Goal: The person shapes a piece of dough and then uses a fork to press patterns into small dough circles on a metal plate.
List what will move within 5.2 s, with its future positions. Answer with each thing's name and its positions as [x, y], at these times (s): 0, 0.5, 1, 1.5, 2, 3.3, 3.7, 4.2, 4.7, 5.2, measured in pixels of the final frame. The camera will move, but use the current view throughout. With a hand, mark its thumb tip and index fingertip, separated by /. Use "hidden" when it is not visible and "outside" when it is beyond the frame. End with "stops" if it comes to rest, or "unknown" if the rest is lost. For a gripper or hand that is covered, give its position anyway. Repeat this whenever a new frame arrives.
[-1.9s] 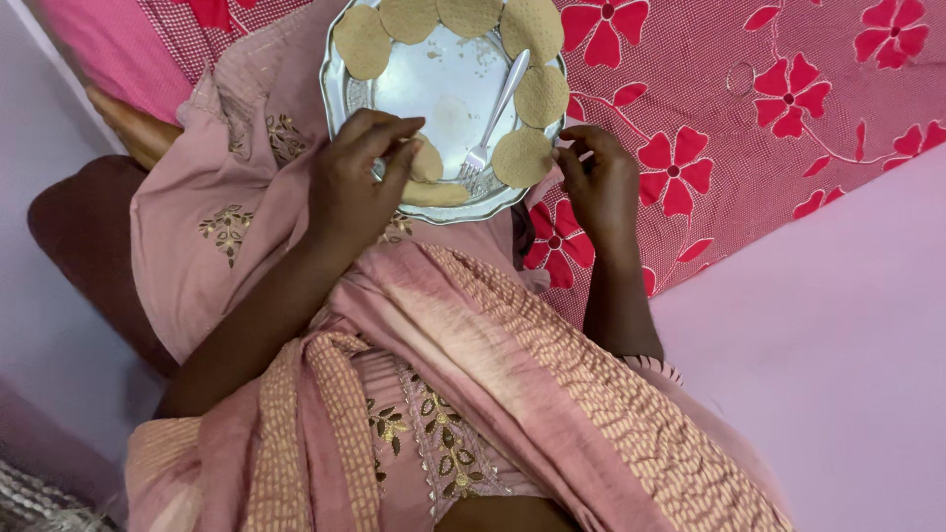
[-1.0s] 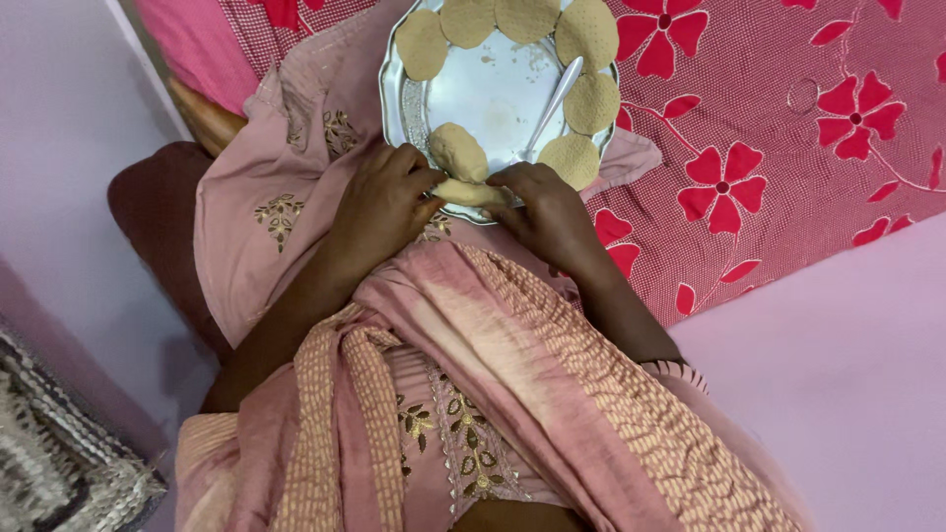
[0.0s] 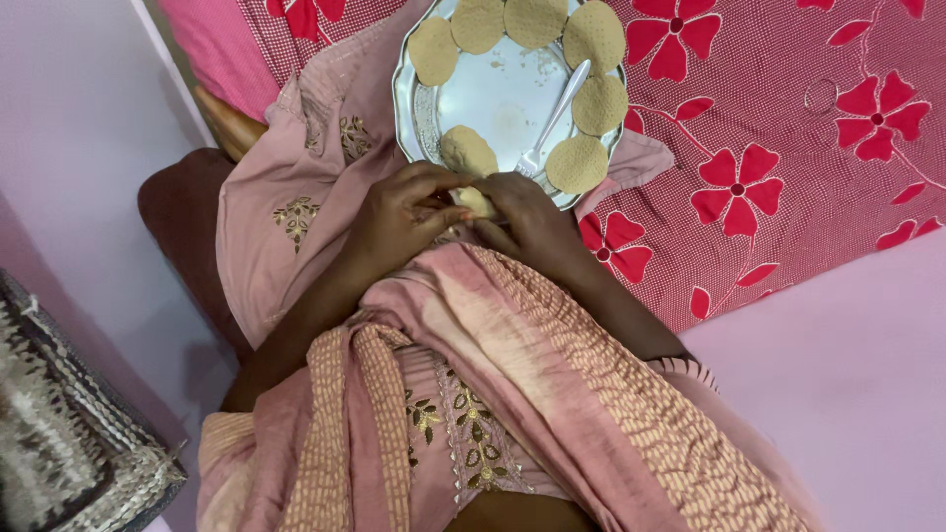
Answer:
elongated dough roll: [473, 201] [480, 213] [497, 233] [493, 226] [488, 235] [484, 225] [485, 225] [487, 217] [540, 178] [514, 183]
small piece of dough: hidden hidden hidden hidden hidden hidden hidden hidden [410, 192] [418, 173]
left hand: [467, 218]/[467, 183] [444, 217]/[472, 189] [452, 223]/[480, 207] [452, 224]/[470, 208] [453, 234]/[459, 222] [468, 236]/[464, 206] [469, 236]/[467, 205] [472, 232]/[472, 205] [445, 210]/[440, 194] [426, 186]/[421, 142]
right hand: [471, 225]/[474, 183] [483, 216]/[462, 213] [485, 213]/[468, 222] [478, 219]/[465, 228] [479, 238]/[469, 246] [475, 216]/[469, 221] [477, 217]/[470, 227] [482, 213]/[476, 221] [534, 174]/[527, 181] [508, 203]/[497, 153]

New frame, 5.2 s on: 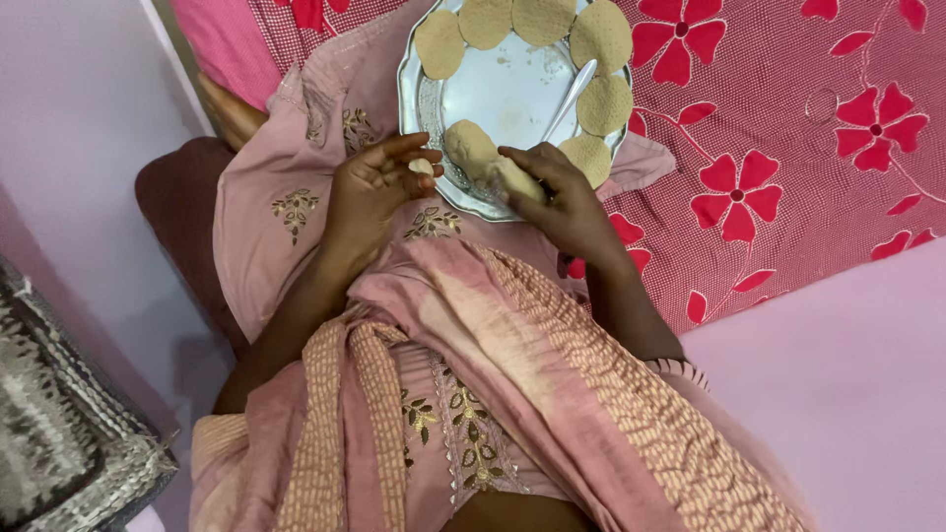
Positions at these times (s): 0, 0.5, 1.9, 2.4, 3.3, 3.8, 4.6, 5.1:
elongated dough roll: [516, 180] [473, 185] [477, 173] [480, 177] hidden hidden hidden hidden
small piece of dough: [421, 167] [424, 172] [432, 151] [431, 157] [441, 159] [440, 150] [437, 145] [437, 163]
left hand: [428, 180]/[425, 137] [427, 171]/[431, 149] [409, 141]/[430, 118] [404, 137]/[425, 111] [426, 155]/[440, 145] [436, 158]/[444, 146] [438, 163]/[435, 134] [424, 169]/[434, 155]
right hand: [508, 201]/[500, 151] [468, 211]/[473, 171] [441, 190]/[444, 138] [444, 175]/[442, 146] [455, 170]/[453, 150] [458, 160]/[454, 143] [458, 154]/[459, 137] [457, 173]/[453, 154]

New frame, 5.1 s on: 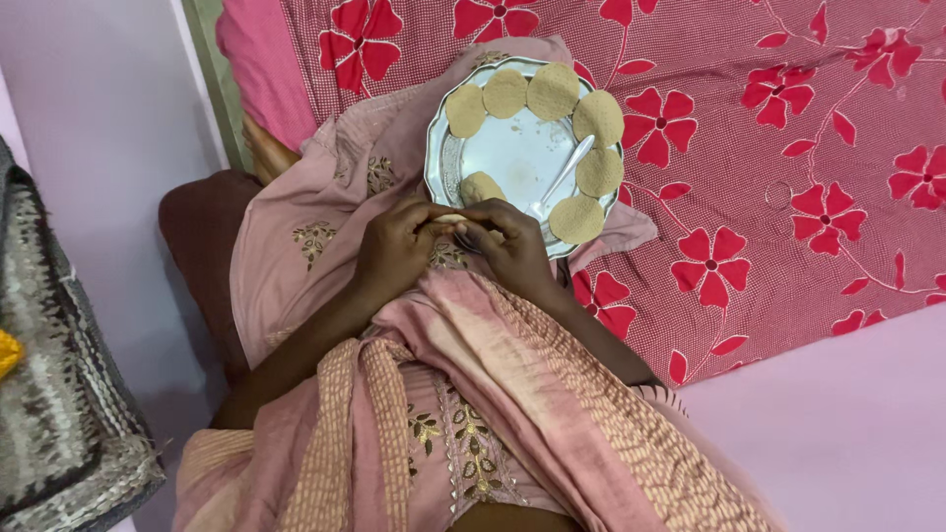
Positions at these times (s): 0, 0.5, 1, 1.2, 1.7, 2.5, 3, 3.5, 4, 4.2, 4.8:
round metal plate with dough circles and fork: [523, 158] [523, 158] [523, 158] [523, 158] [523, 158] [523, 158] [523, 158] [530, 160] [561, 127] [555, 129] [549, 120]
small piece of dough: [451, 219] [452, 215] [456, 214] [456, 215] [455, 219] [458, 216] [449, 181] [460, 140] [477, 92] [475, 92] [484, 103]
left hand: [439, 223]/[450, 212] [446, 219]/[444, 208] [451, 216]/[451, 205] [450, 220]/[452, 209] [451, 221]/[447, 211] [440, 215]/[445, 202] [447, 191]/[449, 189] [452, 144]/[455, 144] [463, 93]/[471, 96] [465, 92]/[470, 98] [474, 98]/[481, 107]
right hand: [467, 229]/[465, 213] [469, 229]/[464, 209] [468, 230]/[466, 207] [471, 224]/[466, 209] [468, 230]/[462, 217] [472, 223]/[465, 208] [529, 204]/[546, 177] [637, 171]/[613, 178] [682, 169]/[654, 162] [672, 171]/[643, 161] [666, 154]/[634, 146]

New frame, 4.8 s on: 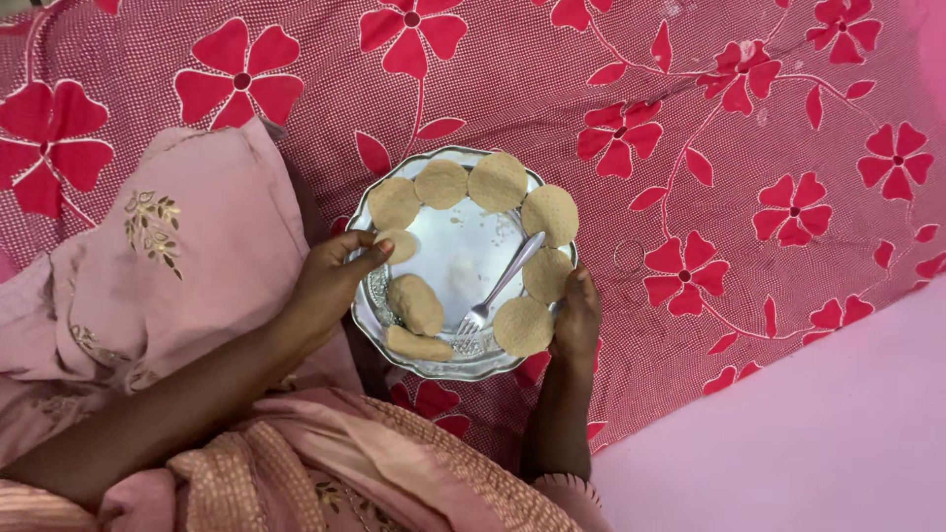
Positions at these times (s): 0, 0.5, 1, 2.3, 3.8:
round metal plate with dough circles and fork: [461, 263] [491, 235] [496, 237] [499, 243] [507, 283]
small piece of dough: [395, 245] [429, 245] [435, 252] [432, 252] [453, 286]
left hand: [383, 244]/[393, 248] [423, 246]/[423, 253] [433, 251]/[432, 261] [432, 249]/[429, 260] [451, 284]/[452, 287]
right hand: [583, 269]/[552, 258] [586, 259]/[570, 245] [570, 258]/[561, 249] [577, 261]/[571, 258] [586, 280]/[564, 279]

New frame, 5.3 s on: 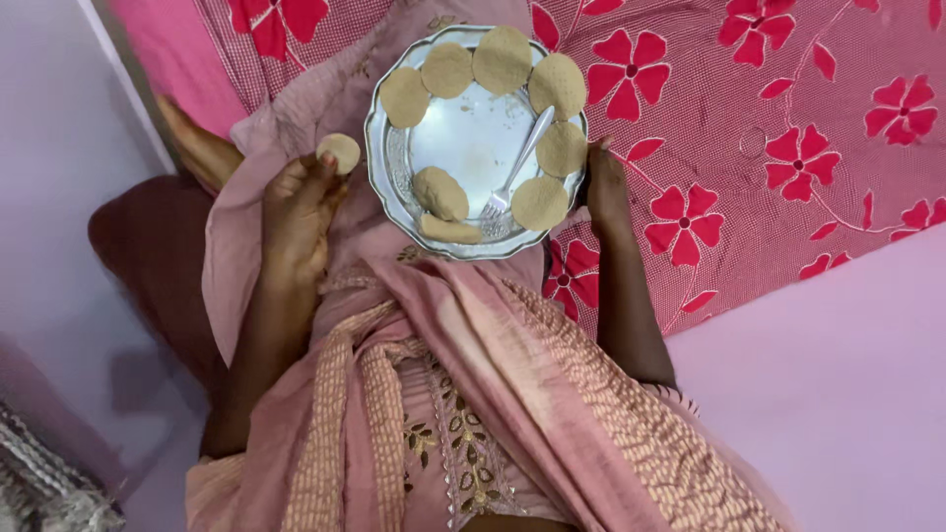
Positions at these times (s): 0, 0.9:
round metal plate with dough circles and fork: [476, 142] [479, 122]
small piece of dough: [338, 152] [441, 188]
left hand: [332, 153]/[337, 158] [433, 208]/[431, 194]
right hand: [609, 137]/[576, 156] [455, 191]/[446, 178]

